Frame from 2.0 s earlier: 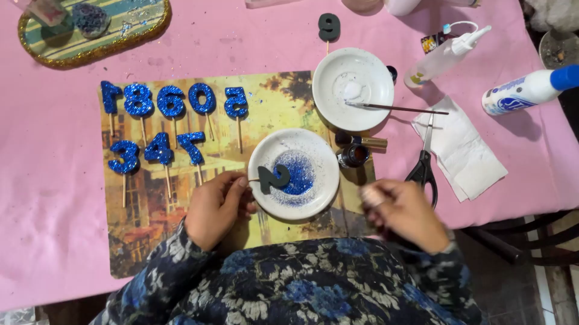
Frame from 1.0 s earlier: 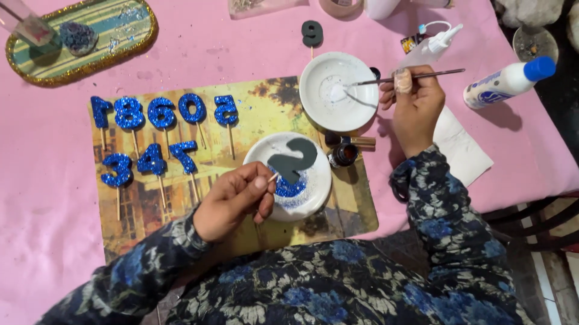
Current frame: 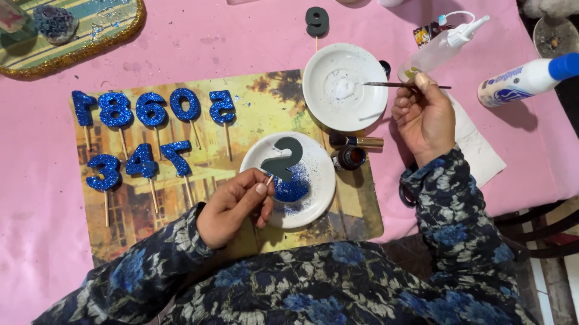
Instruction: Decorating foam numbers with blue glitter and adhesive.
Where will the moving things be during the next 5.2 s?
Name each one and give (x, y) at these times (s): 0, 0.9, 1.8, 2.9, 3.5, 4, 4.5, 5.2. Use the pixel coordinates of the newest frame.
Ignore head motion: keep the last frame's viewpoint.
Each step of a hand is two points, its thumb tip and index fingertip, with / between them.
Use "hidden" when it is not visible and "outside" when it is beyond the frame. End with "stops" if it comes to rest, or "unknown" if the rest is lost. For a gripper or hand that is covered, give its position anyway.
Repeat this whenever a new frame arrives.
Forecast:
thin brown paintbrush: (405, 85) (372, 175) (371, 176) (368, 177) (381, 178) (377, 173) (373, 169) (381, 172)
right hand: (421, 74)/(411, 82) (362, 185)/(360, 168) (360, 187)/(355, 170) (361, 200)/(355, 170) (365, 196)/(361, 167) (363, 182)/(356, 169) (363, 188)/(356, 169) (371, 187)/(362, 170)

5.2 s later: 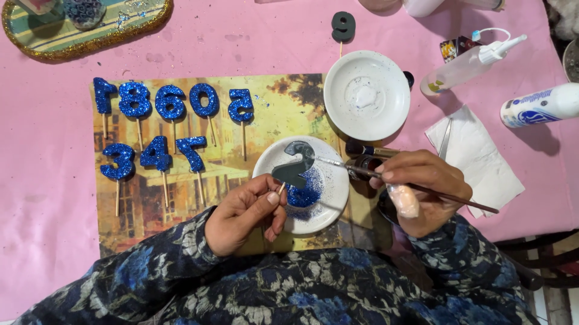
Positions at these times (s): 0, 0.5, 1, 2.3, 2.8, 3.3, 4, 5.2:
thin brown paintbrush: (405, 185) (401, 184) (434, 175) (416, 142) (386, 186) (375, 187) (375, 195) (381, 191)
right hand: (393, 200)/(383, 181) (391, 198)/(382, 181) (415, 190)/(415, 169) (440, 128)/(423, 137) (369, 194)/(357, 178) (374, 206)/(356, 179) (375, 233)/(358, 192) (369, 204)/(361, 188)

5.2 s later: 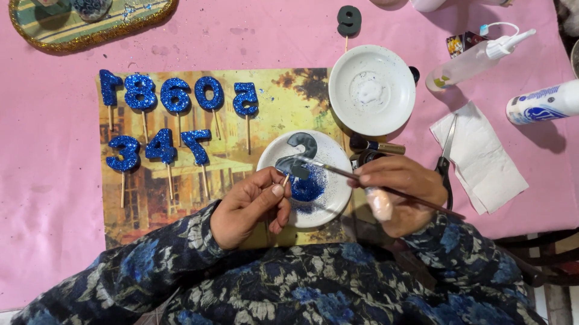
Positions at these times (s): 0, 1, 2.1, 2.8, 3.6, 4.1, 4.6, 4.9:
thin brown paintbrush: (384, 188) (372, 195) (452, 104) (458, 88) (390, 176) (395, 174) (392, 173) (398, 178)
right hand: (371, 200)/(364, 184) (359, 205)/(355, 191) (434, 96)/(430, 93) (469, 80)/(451, 86) (376, 179)/(367, 174) (379, 184)/(371, 174) (375, 178)/(367, 173) (385, 185)/(374, 177)

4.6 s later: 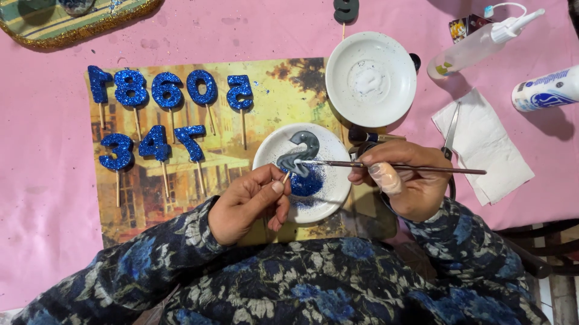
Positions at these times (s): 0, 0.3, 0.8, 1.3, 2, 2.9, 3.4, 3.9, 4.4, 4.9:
foam number 2 on a toothpick: (299, 154) (298, 154) (298, 155) (297, 155) (305, 166) (297, 158) (299, 158) (297, 156) (298, 157) (301, 159)
thin brown paintbrush: (390, 166) (397, 170) (406, 167) (441, 138) (408, 150) (414, 157) (423, 154) (415, 158) (397, 169) (399, 170)
right hand: (372, 171)/(364, 166) (383, 178)/(372, 170) (387, 172)/(377, 168) (443, 146)/(429, 130) (398, 161)/(385, 146) (397, 161)/(390, 156) (401, 156)/(395, 152) (394, 160)/(387, 154) (375, 173)/(368, 167) (377, 177)/(369, 167)

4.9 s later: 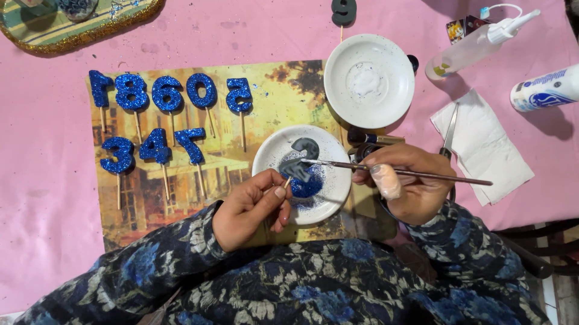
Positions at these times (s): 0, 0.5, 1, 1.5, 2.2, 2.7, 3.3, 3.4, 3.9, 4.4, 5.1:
thin brown paintbrush: (396, 172) (376, 187) (422, 179) (429, 93) (403, 95) stops
small brown glitter bottle: (365, 153) (365, 153) (365, 153) (365, 153) (366, 155) (378, 164) (350, 177) (347, 178) (345, 178) (340, 179) (345, 178)
right hand: (376, 179)/(368, 169) (351, 187)/(345, 185) (387, 186)/(375, 175) (414, 82)/(411, 88) (355, 168)/(374, 131) (366, 186)/(389, 128) (354, 197)/(359, 152) (348, 201)/(342, 160) (349, 196)/(345, 158) (347, 197)/(339, 159) (349, 198)/(348, 153)

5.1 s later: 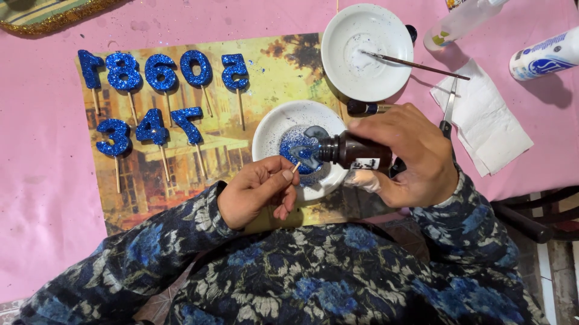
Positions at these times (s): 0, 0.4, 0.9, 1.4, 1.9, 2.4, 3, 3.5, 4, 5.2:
small brown glitter bottle: (356, 152) (364, 151) (369, 144) (367, 140) (367, 136) (360, 135) (353, 138) (358, 133) (370, 134) (343, 158)
right hand: (359, 174)/(357, 126) (368, 173)/(364, 131) (374, 166)/(372, 124) (369, 166)/(370, 120) (369, 163)/(375, 110) (361, 162)/(369, 105) (352, 159)/(351, 117) (359, 158)/(363, 106) (371, 158)/(379, 107) (346, 178)/(340, 136)

